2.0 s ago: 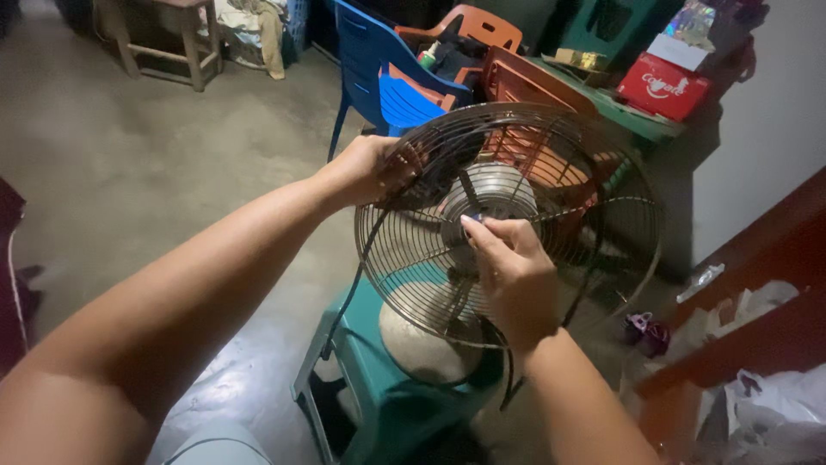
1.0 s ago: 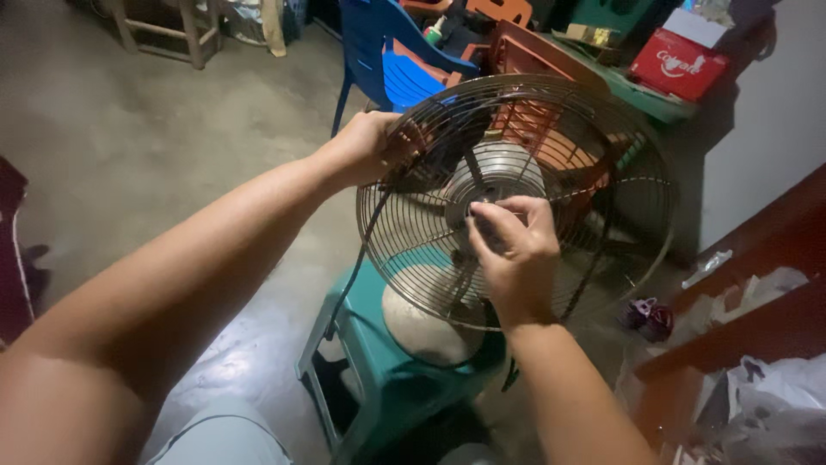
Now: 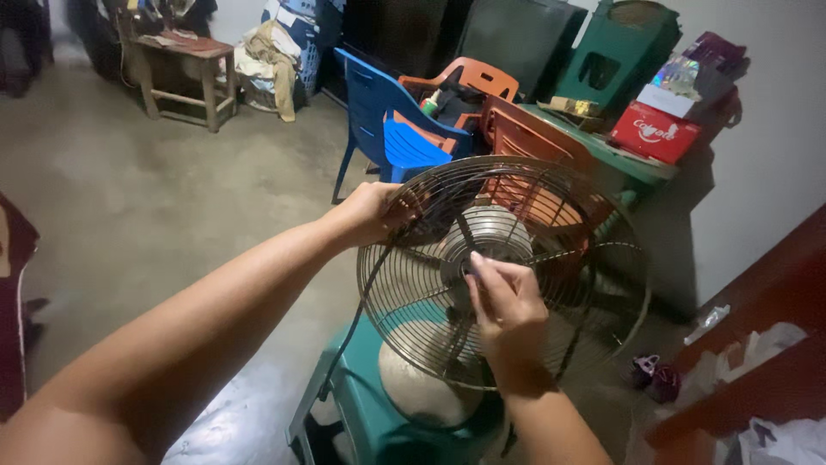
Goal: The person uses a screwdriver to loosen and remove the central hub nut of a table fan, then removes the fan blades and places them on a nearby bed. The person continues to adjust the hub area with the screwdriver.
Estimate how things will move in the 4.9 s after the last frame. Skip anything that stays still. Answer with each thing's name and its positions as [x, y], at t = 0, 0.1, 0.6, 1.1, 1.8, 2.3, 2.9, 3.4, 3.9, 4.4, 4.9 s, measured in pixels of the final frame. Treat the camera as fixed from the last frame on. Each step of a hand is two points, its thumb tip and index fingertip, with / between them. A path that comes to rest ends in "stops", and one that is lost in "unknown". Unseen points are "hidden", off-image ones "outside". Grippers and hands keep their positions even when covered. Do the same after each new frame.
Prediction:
small blue and yellow screwdriver: [472, 267] [475, 269] [478, 270] [477, 274] [472, 267] [474, 265] [481, 282] [480, 278] [484, 267] [480, 283] [478, 270]
right hand: [468, 274]/[474, 258] [470, 271]/[482, 257] [476, 283]/[479, 262] [462, 290]/[474, 268] [474, 288]/[471, 270] [462, 289]/[473, 266] [474, 288]/[481, 267] [467, 295]/[477, 271] [482, 290]/[481, 268] [475, 287]/[481, 272] [472, 296]/[468, 281]

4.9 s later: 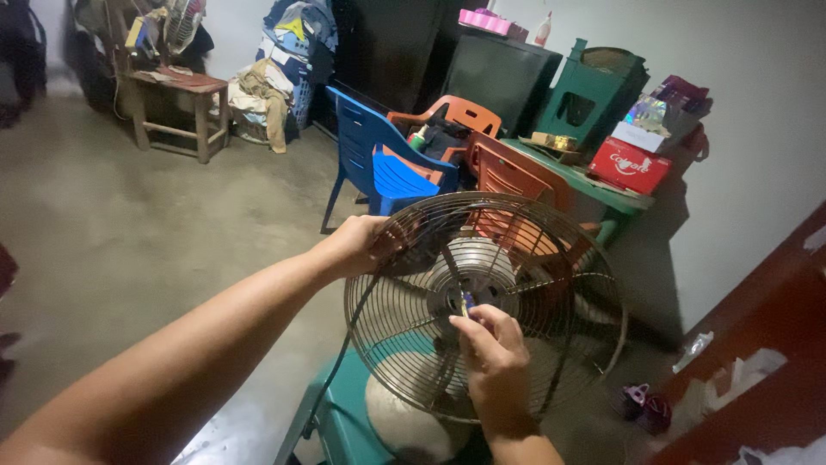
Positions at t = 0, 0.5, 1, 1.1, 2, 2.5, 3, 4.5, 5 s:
right hand: [460, 329]/[456, 315] [457, 323]/[458, 302] [460, 324]/[467, 296] [460, 324]/[465, 299] [454, 316]/[461, 290] [453, 321]/[454, 292] [449, 313]/[454, 295] [449, 317]/[449, 295] [453, 319]/[456, 294]

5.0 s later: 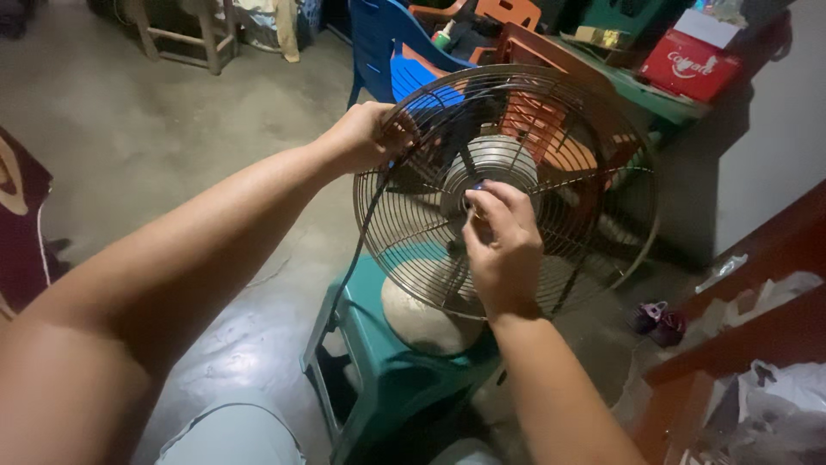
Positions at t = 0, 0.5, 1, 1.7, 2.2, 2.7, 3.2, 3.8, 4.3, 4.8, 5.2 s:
small blue and yellow screwdriver: [476, 198] [476, 203] [486, 195] [471, 202] [483, 205] [477, 197] [481, 197] [484, 200] [484, 197] [487, 203] [498, 209]
left hand: [405, 143]/[410, 139] [408, 143]/[413, 137] [407, 148]/[413, 140] [407, 149]/[415, 142] [408, 149]/[415, 140] [408, 146]/[416, 139] [409, 151]/[419, 135] [451, 200]/[459, 183] [461, 190]/[472, 177] stops
right hand: [467, 217]/[472, 190] [473, 209]/[483, 191] [468, 219]/[469, 195] [471, 226]/[472, 210] [476, 222]/[474, 206] [472, 228]/[469, 211] [475, 222]/[473, 210] [478, 224]/[477, 207] [479, 224]/[479, 206] [483, 230]/[485, 211] [494, 235]/[499, 216]

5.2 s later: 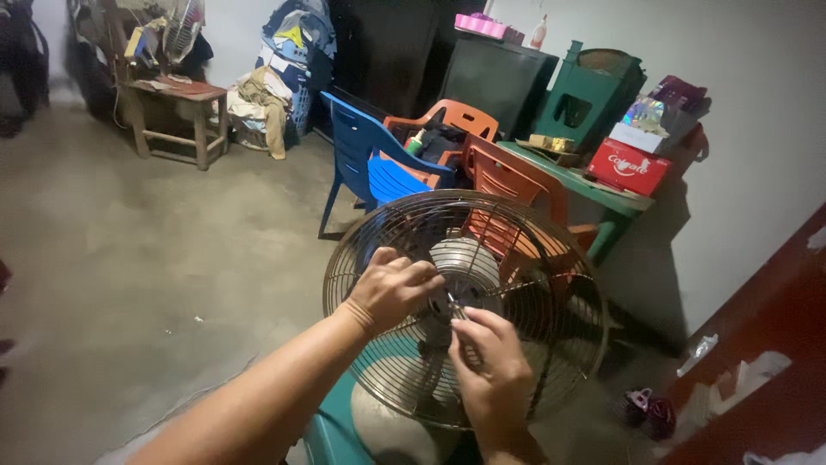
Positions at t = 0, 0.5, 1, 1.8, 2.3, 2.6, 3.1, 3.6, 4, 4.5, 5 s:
small blue and yellow screwdriver: [458, 313] [472, 320] [473, 321] [470, 323] [472, 326] stops
right hand: [456, 338]/[459, 320] [470, 335]/[481, 318] [470, 338]/[483, 322] [467, 341]/[480, 323] [468, 341]/[480, 324] [466, 342]/[479, 325] [467, 341]/[480, 325] stops

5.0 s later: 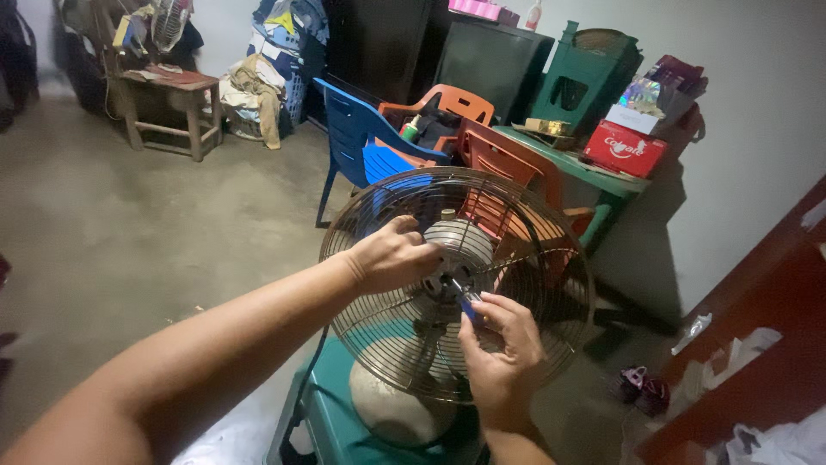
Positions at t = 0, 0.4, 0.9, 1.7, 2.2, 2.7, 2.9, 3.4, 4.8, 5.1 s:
small blue and yellow screwdriver: [466, 304] [498, 318] [506, 336] [498, 331] [497, 332] [495, 333] [497, 334] [497, 337] [441, 300] [354, 313]
small metal hub nut: hidden hidden hidden hidden hidden hidden hidden hidden [381, 236] [219, 294]
left hand: [432, 268]/[440, 256] [428, 268]/[435, 258] [432, 266]/[437, 255] [432, 271]/[439, 263] [432, 266]/[437, 253] [433, 265]/[436, 252] [436, 267]/[440, 252] [433, 261]/[438, 248] [370, 245]/[376, 233] [196, 309]/[206, 287]
right hand: [465, 318]/[477, 303] [494, 332]/[512, 318] [504, 347]/[526, 334] [495, 344]/[513, 331] [494, 343]/[513, 332] [495, 344]/[514, 331] [493, 344]/[515, 332] [494, 350]/[513, 335] [443, 319]/[461, 299] [366, 327]/[375, 305]

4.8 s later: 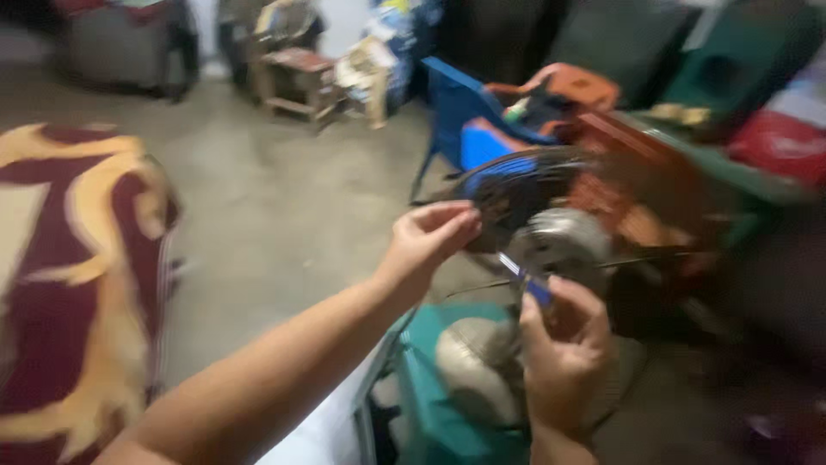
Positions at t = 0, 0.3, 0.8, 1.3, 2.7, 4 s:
small blue and yellow screwdriver: [530, 284] [440, 280] [246, 335] [112, 381] [193, 353] [483, 255]
small metal hub nut: [475, 211] [323, 241] outside hidden hidden hidden
left hand: [464, 218]/[469, 208] [305, 250]/[313, 233] outside outside outside [366, 223]/[367, 214]
right hand: [529, 304]/[553, 286] [450, 296]/[461, 277] [253, 340]/[262, 311] [116, 393]/[140, 349] [197, 360]/[213, 332] [477, 269]/[500, 250]

